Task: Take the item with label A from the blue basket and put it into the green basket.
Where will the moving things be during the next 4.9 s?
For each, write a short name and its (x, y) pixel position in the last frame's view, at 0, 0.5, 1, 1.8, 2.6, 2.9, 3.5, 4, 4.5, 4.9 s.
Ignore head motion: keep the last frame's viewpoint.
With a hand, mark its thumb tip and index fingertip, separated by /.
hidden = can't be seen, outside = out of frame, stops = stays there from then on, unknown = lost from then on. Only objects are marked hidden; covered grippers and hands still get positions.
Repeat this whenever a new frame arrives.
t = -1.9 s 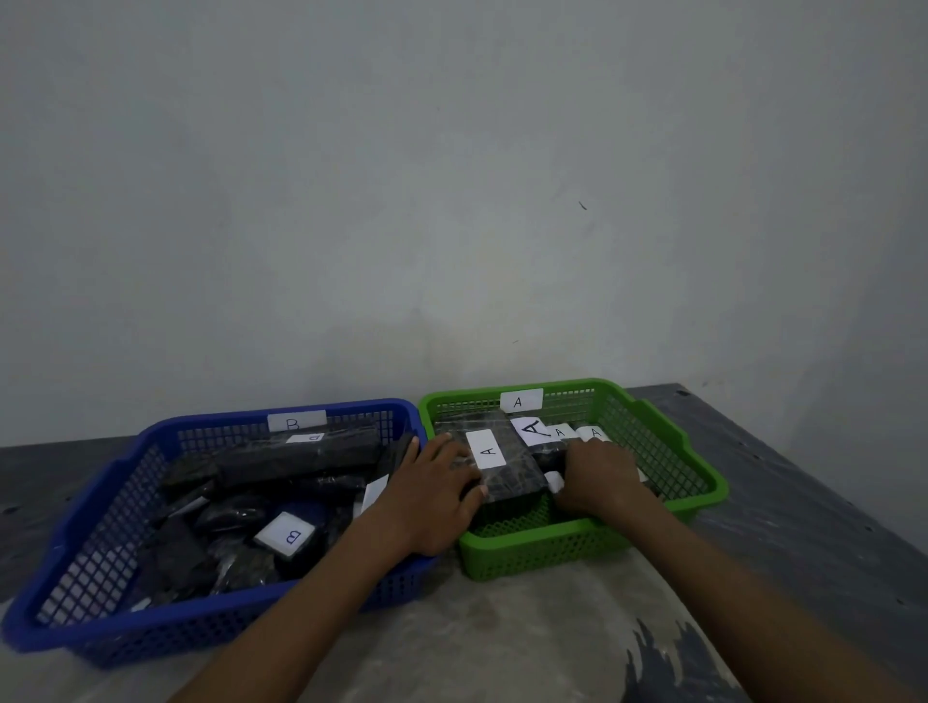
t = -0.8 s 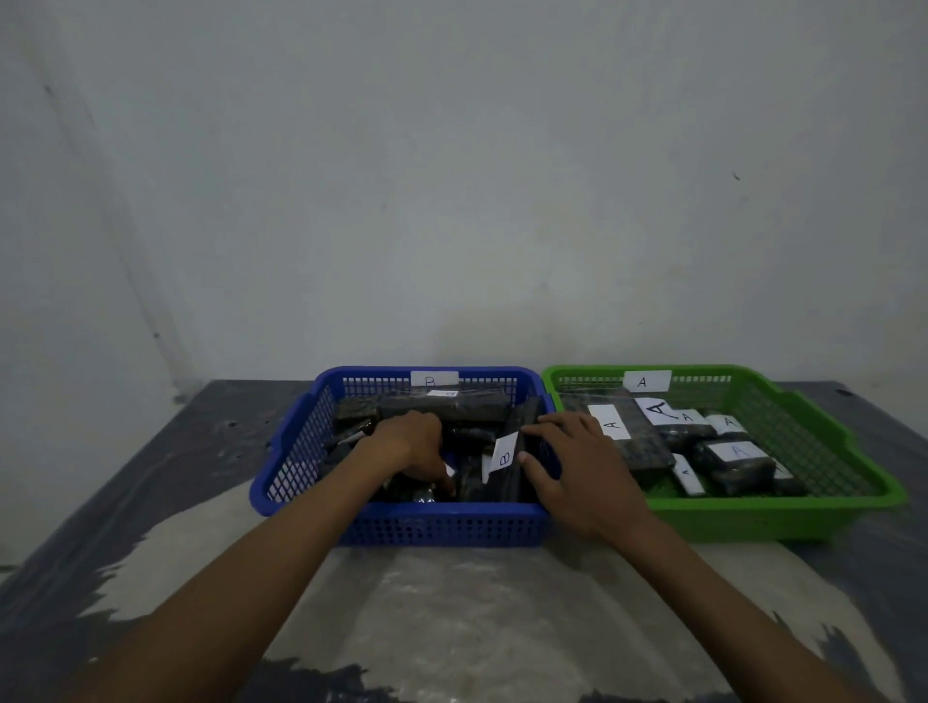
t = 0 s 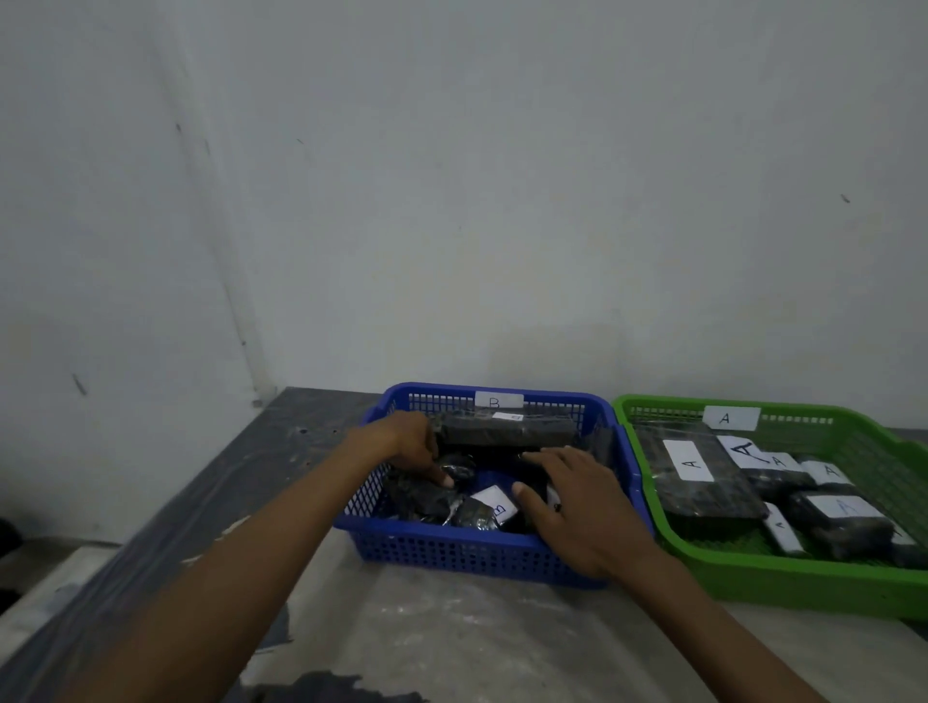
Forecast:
small black packet labelled A: (455, 467) (457, 450) (572, 442) (765, 525) (784, 510) (818, 539) (768, 551) (703, 546) (712, 544) (712, 544)
left hand: (448, 480)/(428, 462) (449, 454)/(430, 448) (561, 431)/(562, 437) (700, 508)/(688, 458) (688, 505)/(672, 471) (698, 506)/(677, 470) (703, 511)/(685, 468) (703, 509)/(681, 468) (717, 537)/(681, 471) (737, 545)/(680, 454)
right hand: (518, 480)/(523, 445) (523, 473)/(526, 450) (606, 434)/(600, 413) (768, 493)/(750, 483) (780, 472)/(779, 477) (815, 508)/(811, 510) (776, 532)/(769, 515) (731, 541)/(737, 523) (764, 531)/(757, 515) (762, 536)/(763, 498)

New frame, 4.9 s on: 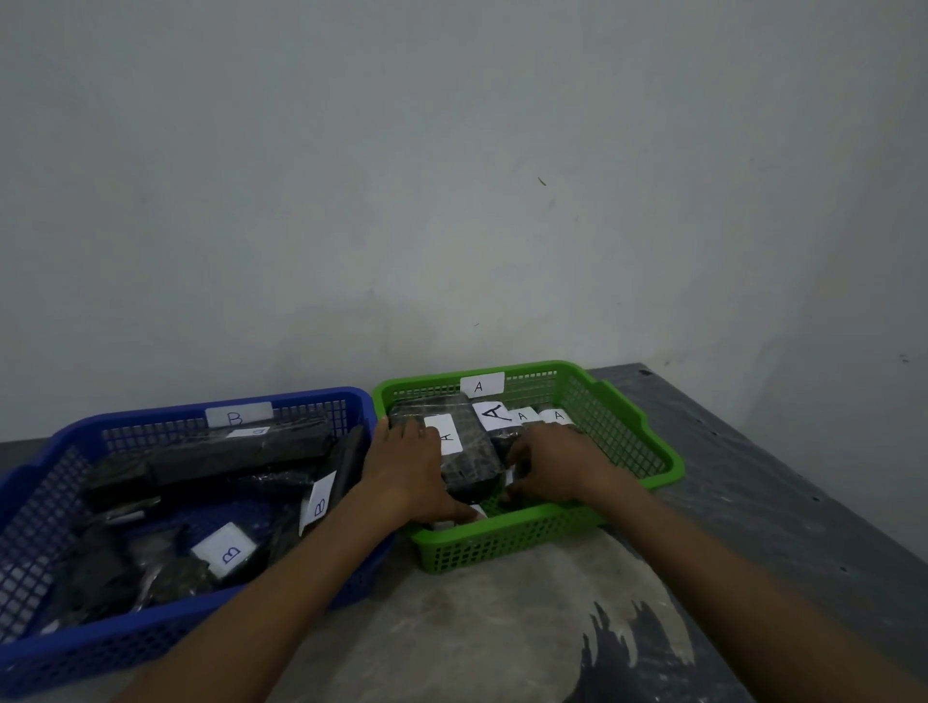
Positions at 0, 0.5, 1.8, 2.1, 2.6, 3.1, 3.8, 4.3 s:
long black package labelled A: (94, 577) (94, 577) (94, 577) (94, 577) (93, 577) (110, 482) (170, 489) (227, 471)
left hand: (479, 510)/(434, 433) (477, 513)/(444, 426) (207, 480)/(206, 457) (121, 537)/(158, 519) (60, 587)/(125, 558) (78, 453)/(105, 425) (85, 474)/(116, 426) (178, 412)/(199, 408)
right hand: (500, 494)/(504, 456) (528, 488)/(521, 455) (347, 456)/(348, 425) (244, 533)/(245, 503) (274, 516)/(256, 496) (225, 470)/(210, 452) (178, 546)/(216, 461) (205, 533)/(245, 442)

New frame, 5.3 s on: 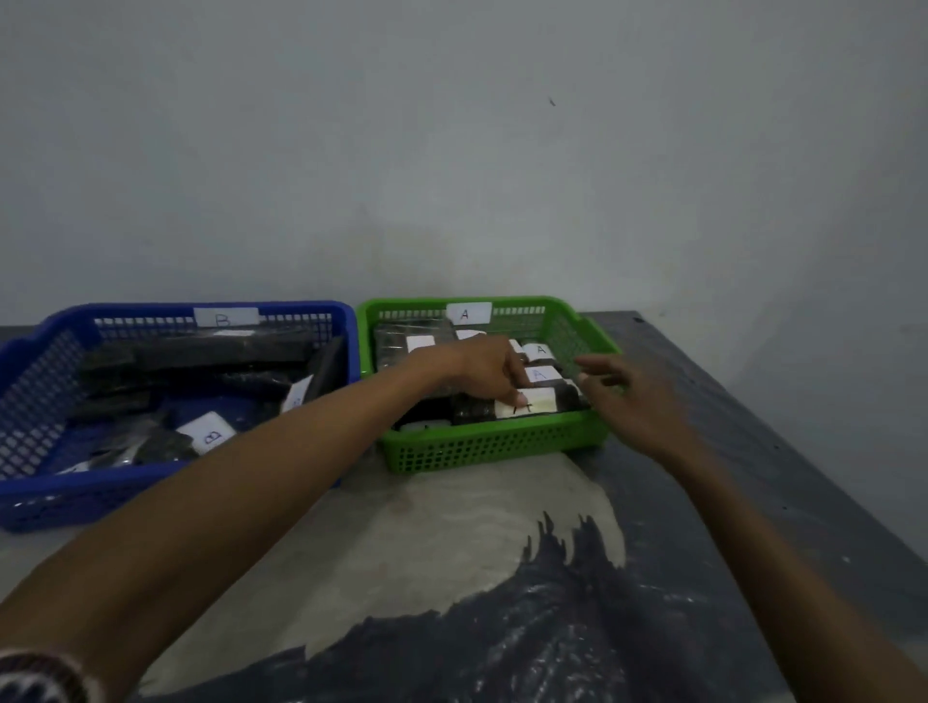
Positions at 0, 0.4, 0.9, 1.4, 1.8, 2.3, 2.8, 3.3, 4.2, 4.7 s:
small black box labelled B: (207, 433) (207, 433) (207, 433) (207, 433) (207, 433) (222, 430) (217, 377) (257, 340) (230, 423) (224, 420)
rounded dark bundle labelled A: (162, 448) (162, 448) (162, 448) (162, 448) (162, 448) (162, 448) (162, 448) (162, 448) (171, 446) (179, 428)
left hand: (526, 398)/(527, 386) (522, 414)/(523, 396) (505, 411)/(502, 392) (477, 382)/(486, 392) (225, 368)/(230, 364) (218, 427)/(199, 431) (192, 364)/(205, 345) (192, 323)/(213, 316) (138, 457)/(191, 424) (164, 448)/(187, 414)
right hand: (582, 371)/(573, 355) (556, 387)/(551, 411) (562, 394)/(561, 406) (552, 381)/(546, 379) (344, 360)/(348, 329) (272, 396)/(280, 365) (287, 366)/(291, 333) (243, 337)/(255, 320) (213, 412)/(230, 418) (224, 377)/(212, 382)

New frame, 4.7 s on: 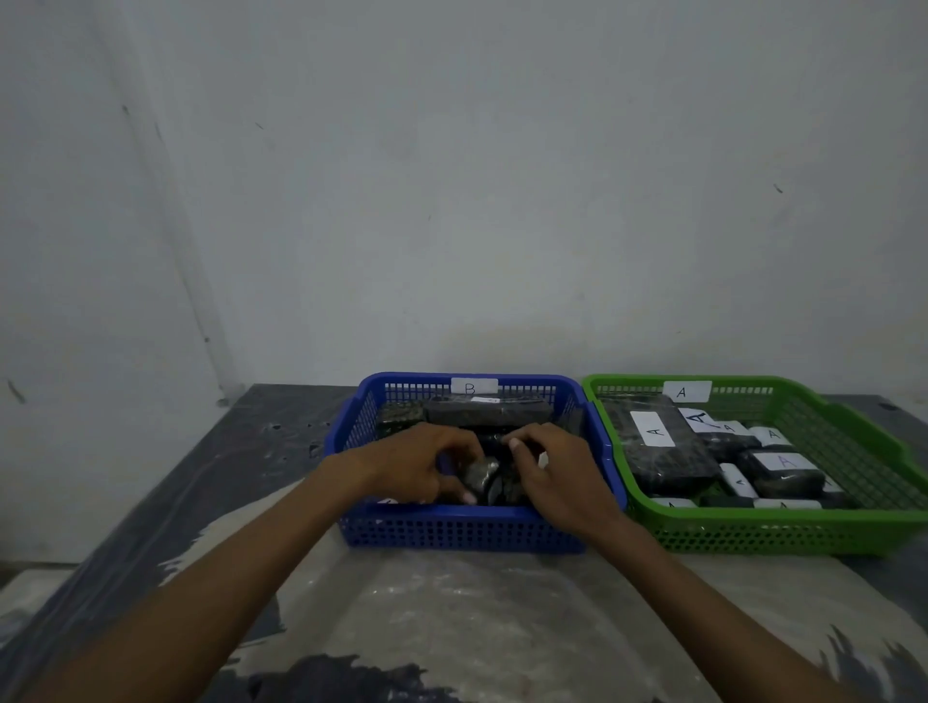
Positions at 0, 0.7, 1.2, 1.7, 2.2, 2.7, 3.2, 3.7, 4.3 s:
rounded dark bundle labelled A: (483, 477) (507, 408) (596, 403) (752, 424) (773, 413) (762, 419) stops
small flat grey packet labelled A: (415, 476) (415, 476) (415, 476) (415, 476) (415, 476) (415, 476) (415, 476) (415, 476) (424, 447)
left hand: (472, 492)/(485, 466) (490, 417)/(501, 379) (596, 385)/(585, 367) (754, 424)/(751, 390) (773, 407)/(767, 389) (765, 415)/(756, 398) (585, 374)/(586, 362) (397, 464)/(398, 453) (433, 463)/(418, 448)
right hand: (515, 438)/(502, 441) (511, 437)/(523, 385) (614, 402)/(613, 387) (777, 414)/(772, 400) (806, 441)/(811, 410) (799, 450)/(799, 420) (701, 428)/(697, 401) (485, 466)/(484, 448) (490, 462)/(489, 446)

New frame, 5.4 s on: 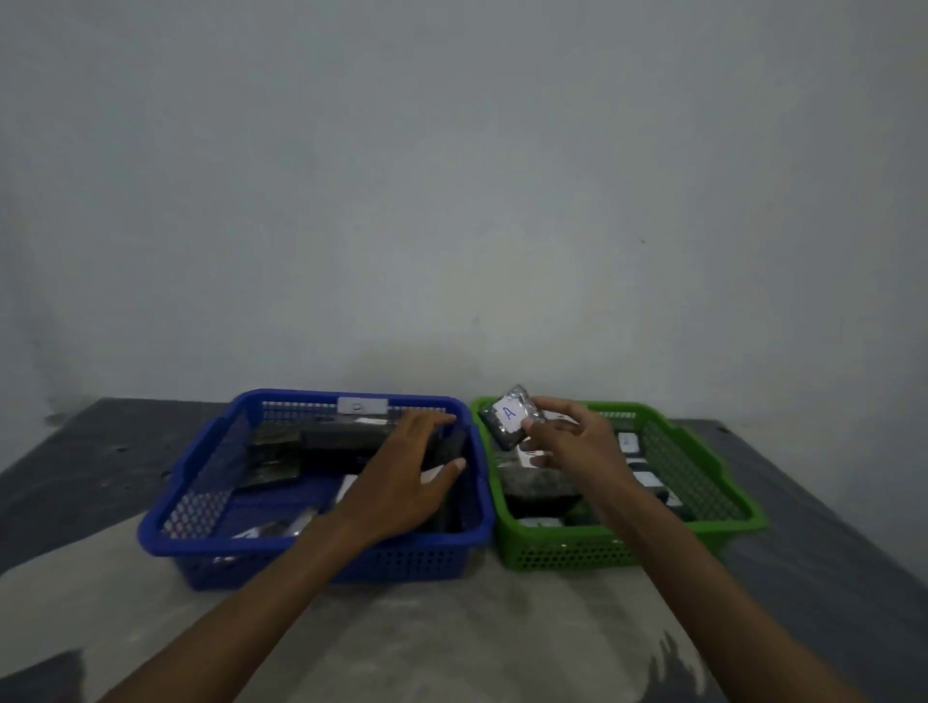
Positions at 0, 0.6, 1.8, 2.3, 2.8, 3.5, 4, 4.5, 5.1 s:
small flat grey packet labelled A: (510, 416) (623, 441) (624, 460) stops
olive wrapped box labelled A: (276, 438) (276, 438) (276, 438) (276, 437) (282, 437) (287, 422) (303, 385) (374, 399) (360, 414)
left hand: (465, 456)/(456, 411) (530, 465)/(516, 427) (400, 428)/(397, 404) (258, 448)/(260, 414) (259, 444)/(272, 410) (270, 435)/(272, 396) (296, 393)/(299, 386) (349, 414)/(365, 392) (332, 446)/(333, 377)
right hand: (525, 420)/(529, 404) (638, 452)/(637, 450) (489, 445)/(485, 421) (350, 483)/(355, 447) (345, 490)/(366, 449) (348, 489)/(367, 448) (362, 450)/(373, 424) (362, 442)/(392, 390) (366, 450)/(387, 401)

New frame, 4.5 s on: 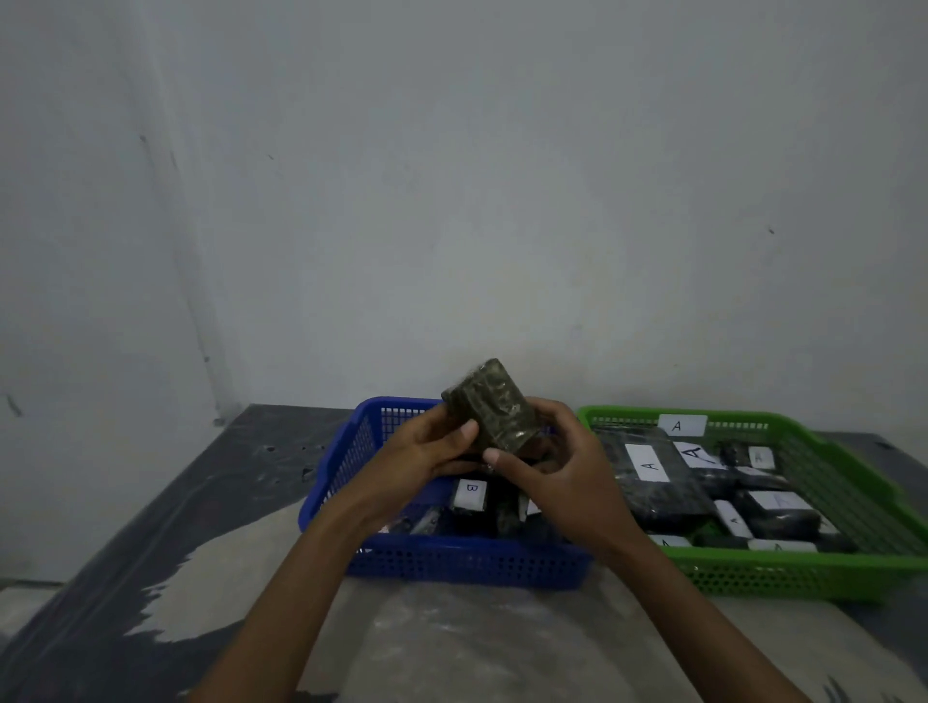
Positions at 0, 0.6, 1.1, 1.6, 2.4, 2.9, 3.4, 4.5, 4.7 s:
olive wrapped box labelled A: (493, 407) (481, 422) (524, 431) (797, 470) (764, 496) (762, 490) (806, 503) (825, 487) (752, 480)
left hand: (476, 422)/(486, 401) (463, 453)/(459, 387) (498, 460)/(495, 386) (650, 476)/(630, 429) (644, 472)/(633, 446) (644, 472)/(638, 452) stops
right hand: (491, 449)/(515, 400) (493, 457)/(512, 411) (542, 461)/(555, 402) (823, 501)/(830, 451) (803, 513)/(781, 466) (799, 509)/(777, 461) (855, 523)/(818, 470) (854, 508)/(841, 456) (780, 503)/(772, 457)

